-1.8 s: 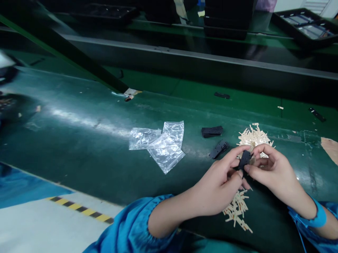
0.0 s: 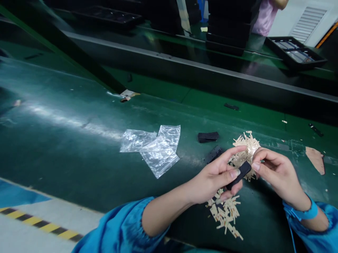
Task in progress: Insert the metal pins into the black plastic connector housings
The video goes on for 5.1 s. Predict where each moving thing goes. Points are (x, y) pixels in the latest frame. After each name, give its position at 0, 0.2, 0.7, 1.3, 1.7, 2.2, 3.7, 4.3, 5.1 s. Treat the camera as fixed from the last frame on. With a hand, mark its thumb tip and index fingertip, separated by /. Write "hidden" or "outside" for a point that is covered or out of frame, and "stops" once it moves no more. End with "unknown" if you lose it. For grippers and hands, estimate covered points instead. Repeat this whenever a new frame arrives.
black plastic connector housing: (238, 176) (239, 185) (231, 177) (272, 120) (293, 127) stops
small black and gold contact piece: hidden hidden hidden hidden hidden (237, 197) (246, 178) (247, 166) (246, 164)
left hand: (242, 172)/(246, 149) (244, 184)/(252, 157) (234, 174)/(246, 150) (228, 156)/(231, 138) (229, 183)/(229, 185) (223, 198)/(220, 201) (246, 174)/(241, 177) (236, 165)/(242, 165) (241, 167)/(246, 167)
right hand: (251, 165)/(255, 170) (250, 177)/(252, 177) (240, 175)/(242, 182) (274, 122)/(280, 120) (237, 208)/(237, 206) (242, 198)/(242, 202) (248, 180)/(247, 186) (251, 167)/(249, 175) (251, 167)/(249, 168)

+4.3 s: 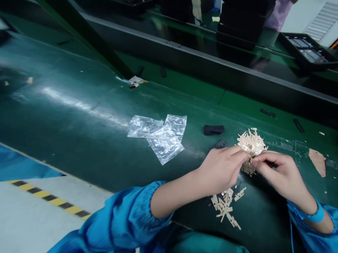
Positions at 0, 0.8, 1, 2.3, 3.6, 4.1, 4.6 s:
left hand: (240, 159)/(245, 160) (245, 161)/(249, 161) (247, 165)/(252, 165) (250, 163)/(250, 168) (259, 166)/(242, 176) (227, 152)/(216, 149) (226, 142)/(222, 144)
right hand: (254, 162)/(252, 170) (255, 162)/(253, 163) (255, 164)/(251, 171) (251, 159)/(253, 162) (251, 165)/(250, 170) (252, 161)/(253, 167) (248, 159)/(249, 162)

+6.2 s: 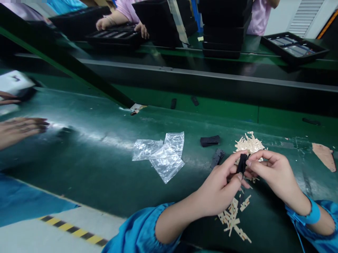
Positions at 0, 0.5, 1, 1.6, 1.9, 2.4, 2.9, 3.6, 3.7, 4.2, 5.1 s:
black plastic connector housing: (242, 164) (242, 165) (242, 165) (242, 166) (242, 166) (242, 166) (242, 165) (242, 169) (241, 169) stops
left hand: (241, 176)/(250, 153) (241, 177)/(250, 154) (241, 177)/(249, 154) (242, 176)/(248, 153) (243, 176)/(248, 154) (243, 177)/(249, 154) (244, 175)/(249, 153) (242, 167)/(252, 155) (242, 168)/(252, 155) (241, 168)/(252, 156) (240, 169)/(253, 164)
right hand: (245, 163)/(248, 165) (245, 164)/(250, 166) (246, 167)/(250, 166) (246, 163)/(250, 165) (244, 166)/(252, 172) (244, 167)/(251, 172) (242, 169)/(249, 172) (245, 164)/(252, 176) (244, 167)/(251, 177) (248, 171)/(253, 166) (260, 165)/(262, 164)

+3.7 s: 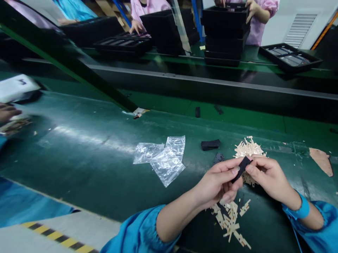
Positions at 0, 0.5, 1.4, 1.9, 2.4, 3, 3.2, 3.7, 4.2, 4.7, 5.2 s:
black plastic connector housing: (241, 170) (240, 169) (240, 169) (242, 170) (243, 183) (253, 135) (266, 125) (259, 131) stops
small black and gold contact piece: hidden hidden hidden hidden hidden hidden hidden (243, 192) (245, 192) (247, 176) (247, 172)
left hand: (242, 171)/(251, 158) (240, 171)/(251, 160) (240, 171)/(252, 167) (241, 174)/(254, 168) (244, 182)/(256, 186) (233, 160)/(234, 146) (233, 162)/(236, 161) (229, 198)/(231, 202) (238, 200)/(229, 204) (246, 171)/(245, 176) (241, 174)/(247, 174)
right hand: (244, 169)/(250, 180) (248, 174)/(253, 169) (259, 167)/(261, 167) (257, 166)/(261, 172) (252, 186)/(261, 180) (263, 133)/(269, 143) (274, 123)/(279, 126) (248, 197)/(248, 201) (248, 197)/(246, 190) (249, 180)/(249, 186) (249, 175)/(246, 178)

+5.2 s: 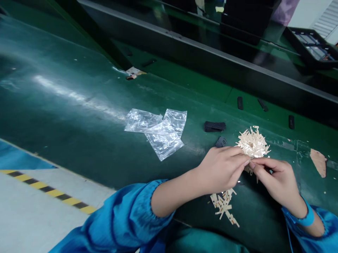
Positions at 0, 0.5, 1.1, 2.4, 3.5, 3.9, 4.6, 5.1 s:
small black and gold contact piece: (250, 162) (255, 163) (249, 164) (250, 157) (256, 162) (259, 165) (256, 163) (257, 159)
left hand: (244, 163)/(249, 163) (244, 165)/(246, 163) (246, 165)/(250, 168) (247, 159)/(248, 161) (254, 166)/(258, 169) (261, 168)/(250, 174) (243, 148)/(230, 157) (220, 142)/(215, 144)
right hand: (251, 165)/(247, 168) (259, 166)/(256, 173) (253, 166)/(250, 166) (255, 162)/(259, 173) (257, 162)/(260, 163) (257, 165)/(259, 168) (255, 167)/(258, 169) (256, 163)/(257, 165)

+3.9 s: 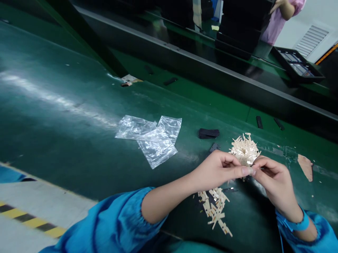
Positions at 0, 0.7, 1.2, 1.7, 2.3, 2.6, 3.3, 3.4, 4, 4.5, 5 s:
black plastic connector housing: (213, 148) (214, 149) (215, 149) (238, 158) (241, 164) stops
small black and gold contact piece: (250, 171) (248, 168) (248, 164) (248, 163) (247, 163) (247, 163) hidden hidden hidden hidden hidden
left hand: (252, 173)/(242, 180) (235, 154)/(223, 164) (214, 149)/(209, 151) (237, 164)/(244, 152) (236, 176)/(249, 151) (235, 176)/(249, 153) (236, 177)/(249, 154) stops
right hand: (249, 171)/(251, 174) (247, 172)/(249, 174) (248, 168)/(249, 170) (248, 164)/(249, 167) (248, 163)/(249, 167) (247, 163)/(249, 168) (246, 163)/(247, 168) (246, 163)/(247, 168) (246, 163)/(247, 167) (246, 164)/(248, 167) (244, 166)/(249, 168)

